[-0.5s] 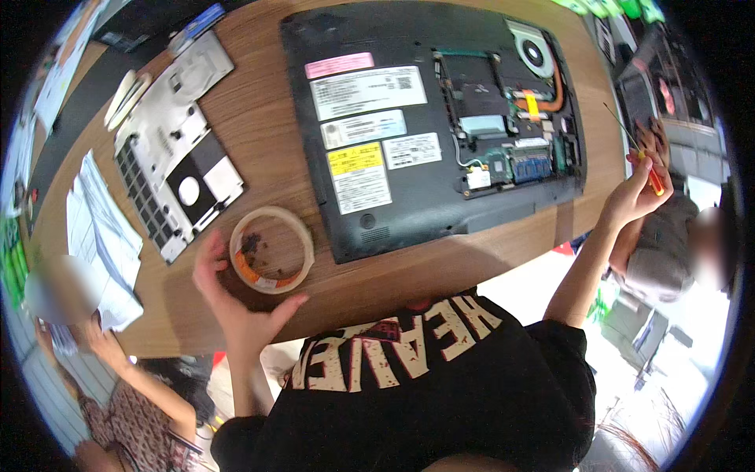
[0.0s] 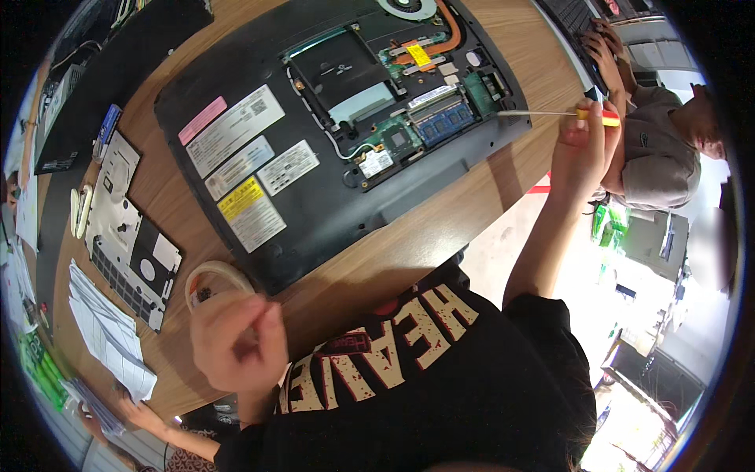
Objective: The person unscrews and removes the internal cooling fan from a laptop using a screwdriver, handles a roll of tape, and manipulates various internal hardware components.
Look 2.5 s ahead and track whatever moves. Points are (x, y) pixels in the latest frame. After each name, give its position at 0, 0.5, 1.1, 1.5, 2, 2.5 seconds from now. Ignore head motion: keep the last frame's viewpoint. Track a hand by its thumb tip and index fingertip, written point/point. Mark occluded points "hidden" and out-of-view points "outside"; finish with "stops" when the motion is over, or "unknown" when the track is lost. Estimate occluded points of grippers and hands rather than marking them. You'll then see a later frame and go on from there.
red and yellow screwdriver: (582, 114) (563, 151) (581, 116) (570, 85) (567, 62) (556, 57)
left hand: (256, 299)/(240, 296) (362, 242)/(369, 225) (380, 242)/(366, 196) (375, 245)/(363, 200) (378, 239)/(366, 192) (401, 183)/(398, 144)
right hand: (590, 108)/(599, 98) (584, 155)/(592, 136) (596, 106)/(614, 108) (582, 79)/(605, 73) (564, 67)/(573, 61) (574, 25)/(558, 50)

